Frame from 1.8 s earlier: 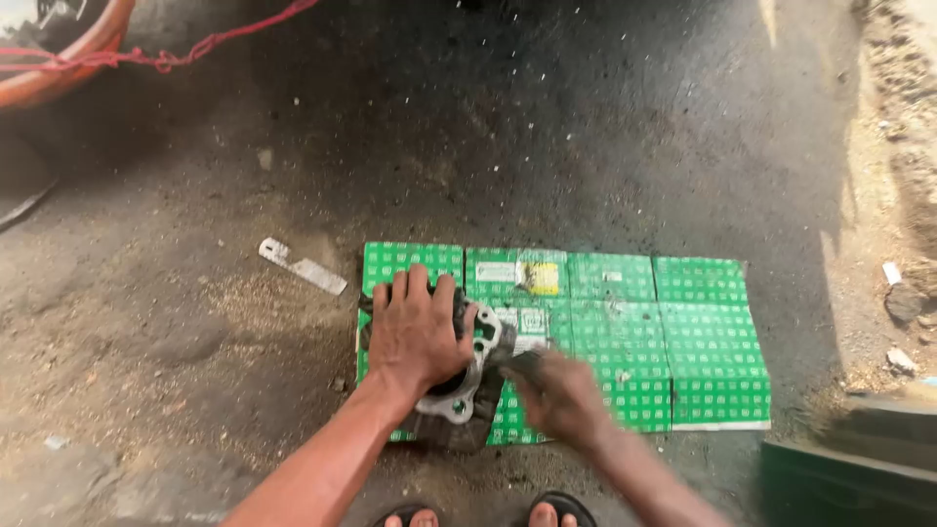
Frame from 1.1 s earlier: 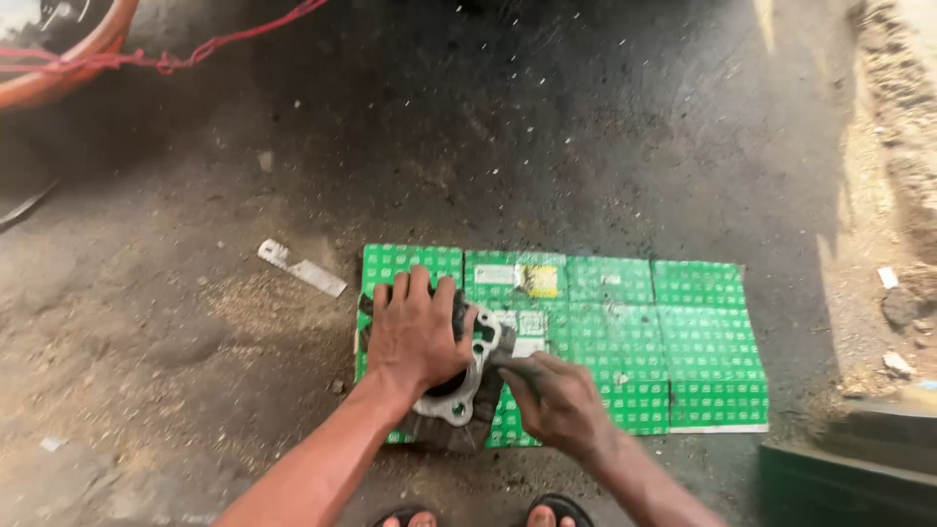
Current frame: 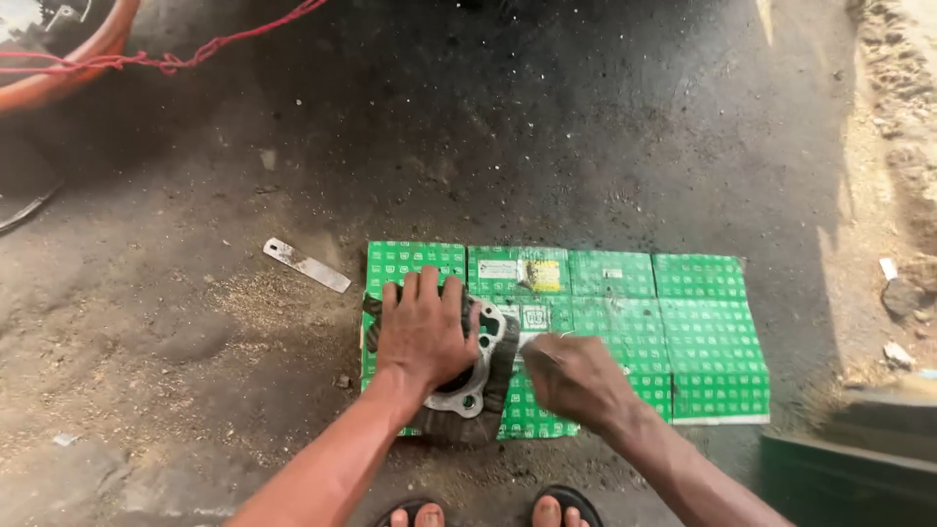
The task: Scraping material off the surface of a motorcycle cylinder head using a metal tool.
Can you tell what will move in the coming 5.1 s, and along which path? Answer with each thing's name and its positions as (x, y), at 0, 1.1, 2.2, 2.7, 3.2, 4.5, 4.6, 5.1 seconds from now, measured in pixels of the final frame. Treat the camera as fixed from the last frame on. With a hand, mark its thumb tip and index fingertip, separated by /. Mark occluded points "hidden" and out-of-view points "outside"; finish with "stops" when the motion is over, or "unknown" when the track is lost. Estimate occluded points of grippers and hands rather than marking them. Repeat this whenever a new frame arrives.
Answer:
flat metal scraper blade: (527, 359) (516, 359) (537, 333) (537, 346) (532, 355) (549, 312) (588, 288) (538, 344)
right hand: (525, 366)/(522, 366) (518, 367)/(536, 390) (511, 361)/(524, 380) (511, 372)/(523, 379) (514, 366)/(541, 387) (550, 314)/(565, 333) (564, 306)/(578, 326) (514, 361)/(546, 369)

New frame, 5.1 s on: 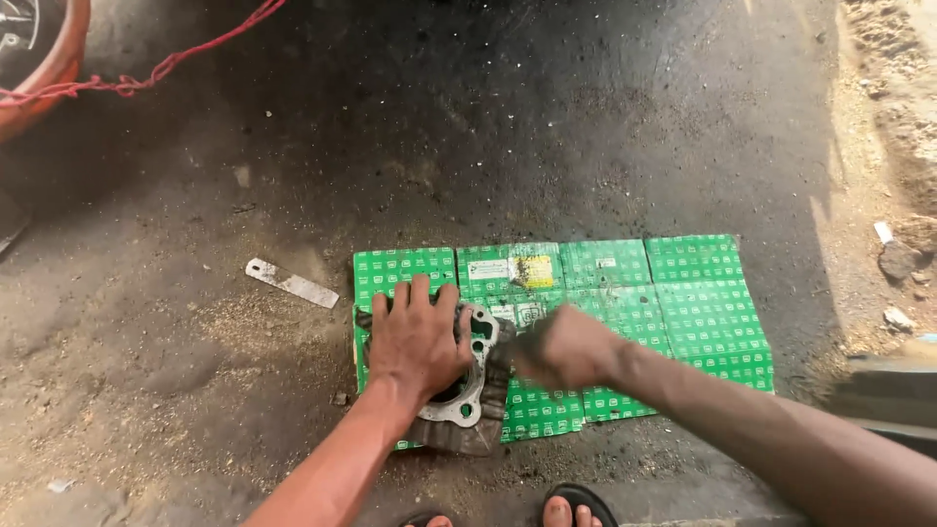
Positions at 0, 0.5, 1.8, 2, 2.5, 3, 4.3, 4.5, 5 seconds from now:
flat metal scraper blade: (527, 343) (556, 285) (559, 260) (513, 365) (537, 274) (547, 263) (551, 309) (544, 301) (539, 293)
right hand: (504, 363)/(537, 368) (547, 295)/(566, 316) (540, 289)/(554, 321) (510, 355)/(517, 358) (525, 293)/(554, 325) (526, 297)/(538, 322) (516, 316)/(512, 311) (514, 313)/(515, 316) (513, 307)/(506, 308)

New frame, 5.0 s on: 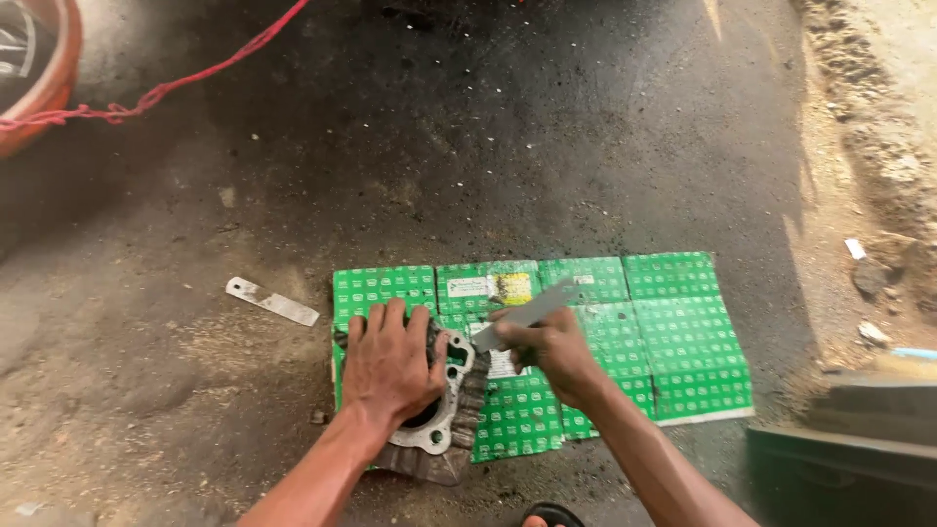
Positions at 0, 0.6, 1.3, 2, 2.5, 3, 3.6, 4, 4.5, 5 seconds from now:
finned motorcycle cylinder block: (422, 401) (413, 401) (413, 399) (414, 403) (413, 401) (403, 392) (365, 373) (376, 370) (376, 376) (381, 361)
flat metal scraper blade: (526, 315) (562, 320) (576, 327) (575, 331) (571, 329) (568, 332) (575, 335) (568, 338) (511, 351) (506, 349)
left hand: (444, 336)/(419, 328) (467, 333)/(448, 340) (588, 518)/(570, 509) (561, 449)/(539, 420) (554, 444)/(531, 409) (501, 449)/(448, 387) (387, 405)/(389, 340) (398, 347)/(370, 336) (359, 511)/(371, 349) (419, 438)/(350, 345)
right hand: (500, 330)/(494, 330) (538, 336)/(537, 330) (548, 342)/(550, 338) (550, 347)/(547, 340) (547, 348)/(546, 347) (545, 342)/(544, 347) (554, 345)/(551, 344) (558, 330)/(538, 343) (539, 412)/(505, 325) (519, 376)/(508, 324)

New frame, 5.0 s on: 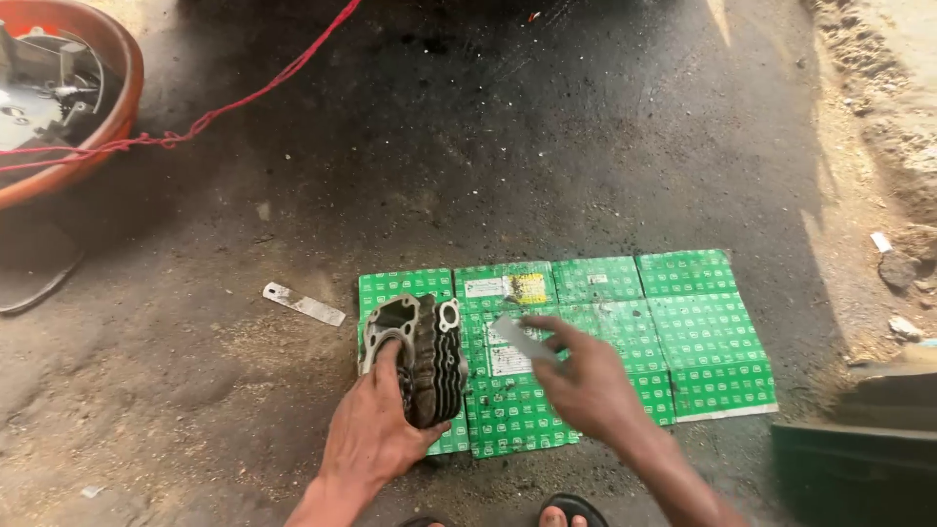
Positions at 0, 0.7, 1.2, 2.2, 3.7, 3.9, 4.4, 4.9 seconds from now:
finned motorcycle cylinder block: (417, 362) (426, 368) (424, 376) (457, 366) (468, 368) stops
flat metal scraper blade: (527, 343) (482, 388) (586, 339) (508, 368) (500, 332) (499, 337) (485, 391) (484, 385)
left hand: (448, 424)/(387, 341) (412, 434)/(399, 322) (428, 350)/(446, 351) (474, 303)/(438, 302) (438, 290)/(441, 300) (432, 293)/(438, 300) (419, 299)/(438, 305) (417, 302)/(435, 313)
right hand: (539, 366)/(529, 320) (501, 407)/(476, 394) (580, 346)/(590, 320) (516, 392)/(511, 360) (521, 375)/(504, 362) (508, 356)/(500, 331) (495, 417)/(489, 382) (493, 421)/(484, 390)

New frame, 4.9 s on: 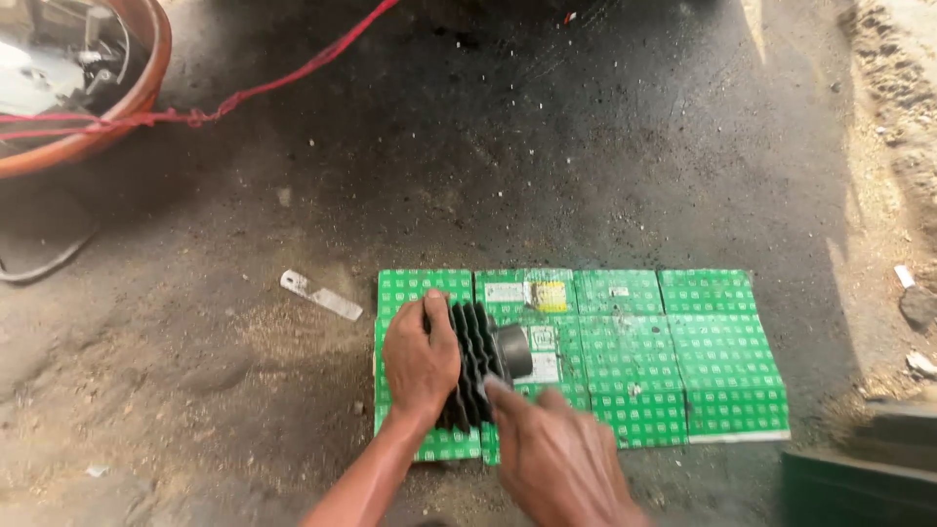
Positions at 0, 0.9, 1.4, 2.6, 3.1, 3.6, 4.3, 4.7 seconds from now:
finned motorcycle cylinder block: (468, 365) (472, 376) (473, 369) (479, 353) (449, 357) (440, 367) (445, 360) (446, 361)
flat metal scraper blade: (496, 388) (505, 379) (497, 404) (538, 342) (549, 322) (484, 367) (529, 336) (520, 337)
left hand: (433, 296)/(447, 308) (431, 308)/(441, 312) (427, 302)/(439, 310) (476, 393)/(389, 335) (453, 415)/(413, 343) (455, 415)/(424, 351) (454, 413)/(416, 355) (457, 418)/(423, 362)
right hand: (504, 426)/(495, 392) (519, 407)/(506, 378) (507, 433)/(502, 409) (544, 362)/(528, 351) (539, 347)/(534, 335) (497, 374)/(503, 361) (526, 359)/(537, 350) (528, 349)/(527, 347)

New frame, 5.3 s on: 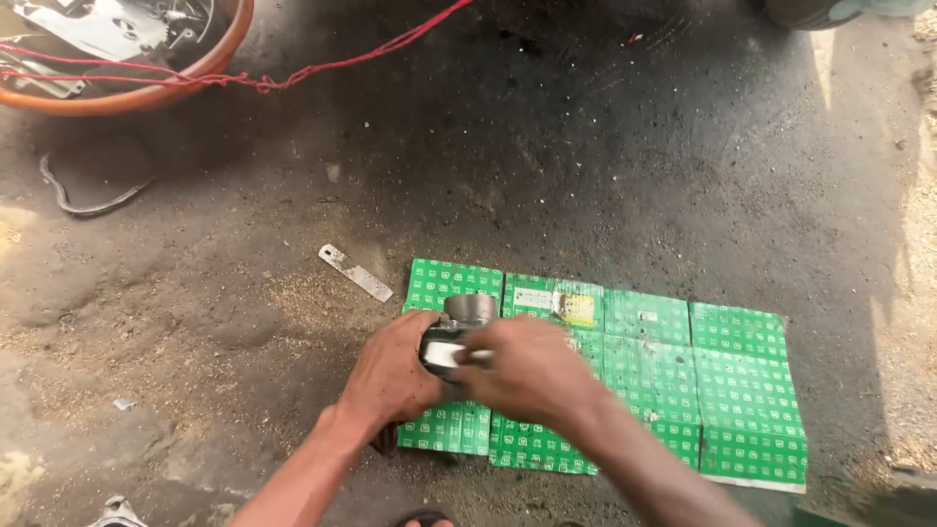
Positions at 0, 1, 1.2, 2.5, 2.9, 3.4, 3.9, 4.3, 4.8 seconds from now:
finned motorcycle cylinder block: (455, 338) (464, 346) (472, 342) (472, 349) (473, 345) (471, 343) (468, 347) (470, 344) (460, 348)
flat metal scraper blade: (454, 354) (496, 370) (549, 351) (550, 371) (545, 351) (525, 337) (504, 345) (525, 325) (499, 348)
right hand: (462, 376)/(463, 365) (508, 383)/(511, 366) (542, 368)/(551, 347) (566, 384)/(533, 372) (552, 359)/(532, 349) (552, 338)/(520, 341) (524, 322)/(509, 325) (545, 320)/(537, 323) (531, 347)/(520, 355)

